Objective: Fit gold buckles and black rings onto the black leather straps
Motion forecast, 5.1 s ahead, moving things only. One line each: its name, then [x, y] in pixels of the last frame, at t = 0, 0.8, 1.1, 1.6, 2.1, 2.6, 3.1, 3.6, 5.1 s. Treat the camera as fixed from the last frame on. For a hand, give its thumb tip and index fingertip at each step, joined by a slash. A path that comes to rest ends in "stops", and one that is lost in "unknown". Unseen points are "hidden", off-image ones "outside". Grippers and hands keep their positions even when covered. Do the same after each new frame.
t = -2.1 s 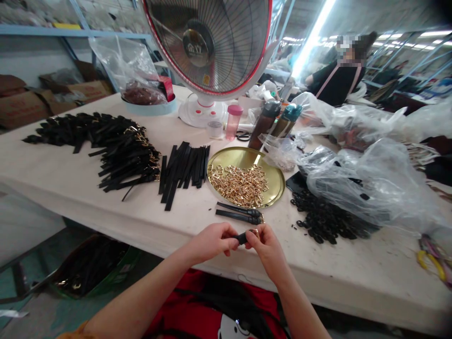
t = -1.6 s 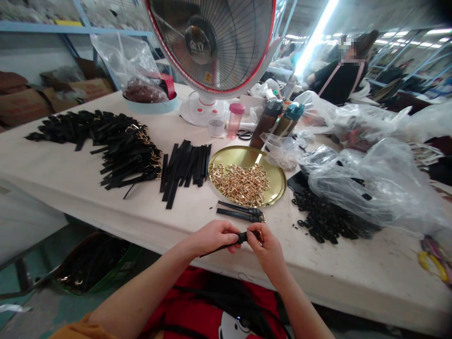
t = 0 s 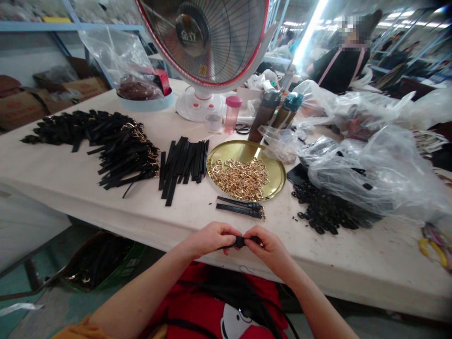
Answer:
black leather strap with gold buckle: [239, 242] [242, 243] [241, 244] [242, 239] [240, 236] [242, 238] [242, 219] [234, 215] [234, 215]
left hand: [237, 242]/[244, 241] [240, 241]/[242, 238] [238, 244]/[243, 236] [238, 243]/[237, 251] [236, 244]/[234, 249] [242, 243]/[242, 247] [234, 210]/[232, 203] [179, 175]/[180, 172] [249, 164]/[250, 162]
right hand: [247, 242]/[245, 242] [251, 244]/[244, 241] [249, 243]/[245, 241] [249, 239]/[247, 231] [250, 236]/[248, 226] [249, 237]/[245, 226] [258, 222]/[260, 212] [259, 230]/[262, 218] [251, 177]/[251, 169]

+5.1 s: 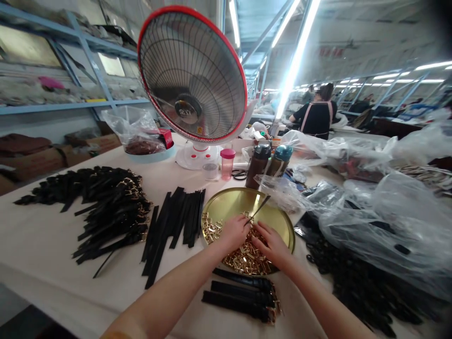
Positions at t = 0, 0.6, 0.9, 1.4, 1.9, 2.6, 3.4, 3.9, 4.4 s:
black leather strap: [257, 211] [221, 209] [235, 214] [265, 228] outside outside outside outside outside
black ring: hidden hidden hidden hidden hidden hidden hidden [362, 299] [293, 336]
left hand: [250, 224]/[252, 219] [217, 217]/[218, 214] [231, 224]/[232, 224] [258, 250]/[262, 244] outside outside outside outside outside
right hand: [254, 238]/[253, 225] [247, 221]/[247, 212] [236, 224]/[234, 219] [264, 256]/[259, 248] outside/[287, 328] outside [382, 319]/[372, 307] [364, 300]/[358, 298] outside/[289, 308]

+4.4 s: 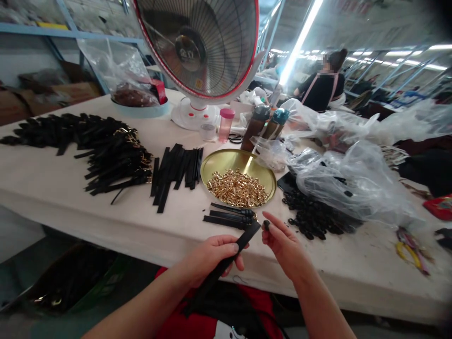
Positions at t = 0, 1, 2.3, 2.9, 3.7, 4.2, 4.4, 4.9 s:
black leather strap: [225, 263] [234, 247] [224, 226] [214, 239] [224, 237] [232, 237] [237, 235] [240, 234]
black ring: [266, 225] [246, 238] hidden hidden hidden hidden hidden hidden
gold buckle: hidden hidden [248, 201] [230, 226] [232, 228] [230, 238] [230, 238] [230, 233]
left hand: [239, 248]/[247, 249] [231, 252]/[229, 263] [224, 231]/[226, 233] [228, 223]/[224, 231] [230, 243]/[233, 241] [234, 241]/[231, 246] [235, 242]/[232, 247] [239, 239]/[227, 243]
right hand: [270, 226]/[266, 214] [251, 238]/[249, 232] [251, 200]/[254, 204] [232, 230]/[230, 222] [232, 235]/[231, 229] [238, 231]/[236, 240] [238, 239]/[237, 244] [238, 237]/[239, 240]

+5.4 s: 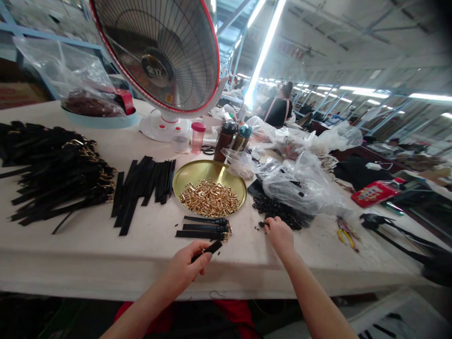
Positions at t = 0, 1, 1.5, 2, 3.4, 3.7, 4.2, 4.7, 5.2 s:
black leather strap: [205, 252] [212, 241] [210, 253] [212, 256] [204, 256] [205, 254] [202, 255] stops
black ring: [262, 224] [223, 237] [218, 249] [218, 253] [210, 253] [211, 251] [207, 252] stops
left hand: [210, 255]/[211, 251] [214, 243]/[214, 251] [213, 253]/[210, 265] [214, 257]/[214, 268] [203, 262]/[209, 239] [204, 260]/[209, 238] [202, 259]/[208, 237] stops
right hand: [267, 225]/[266, 225] [227, 235]/[222, 237] [222, 248]/[218, 246] [222, 250]/[217, 250] [215, 248]/[214, 255] [217, 248]/[219, 248] [209, 253]/[209, 257] [207, 251]/[208, 256] [206, 255]/[206, 260]

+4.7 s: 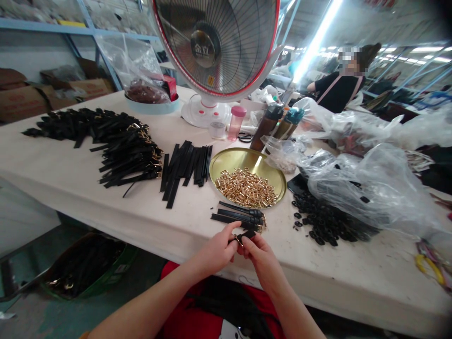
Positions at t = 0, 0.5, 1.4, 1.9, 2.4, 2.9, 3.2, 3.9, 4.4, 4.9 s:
black leather strap: [237, 238] [237, 240] [235, 247] [237, 252] [239, 248] [239, 248] [239, 245] [240, 240] [243, 243] [243, 246]
gold buckle: [237, 239] [235, 239] [247, 246] [249, 247] [255, 242] [253, 243] [259, 241] [260, 238] [263, 243] [263, 244]
black ring: [241, 239] [241, 240] [247, 253] [246, 255] [246, 251] [246, 247] hidden hidden hidden hidden
left hand: [237, 243]/[242, 224] [236, 242]/[242, 225] [242, 248]/[240, 246] [240, 254]/[236, 254] [240, 251]/[239, 251] [238, 252]/[237, 250] [238, 252]/[239, 247] [242, 245]/[236, 244] [243, 249]/[240, 245] [241, 252]/[241, 250]
right hand: [244, 237]/[243, 241] [243, 240]/[242, 245] [249, 249]/[241, 252] [250, 253]/[249, 256] [245, 242]/[251, 237] [250, 240]/[244, 240] [248, 240]/[248, 236] [245, 236]/[250, 236] [246, 242]/[251, 238] [247, 243]/[251, 241]

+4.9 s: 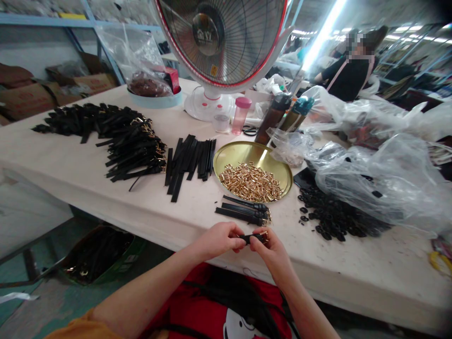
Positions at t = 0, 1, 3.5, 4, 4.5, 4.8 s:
left hand: [245, 246]/[244, 243] [245, 244]/[240, 253] unknown

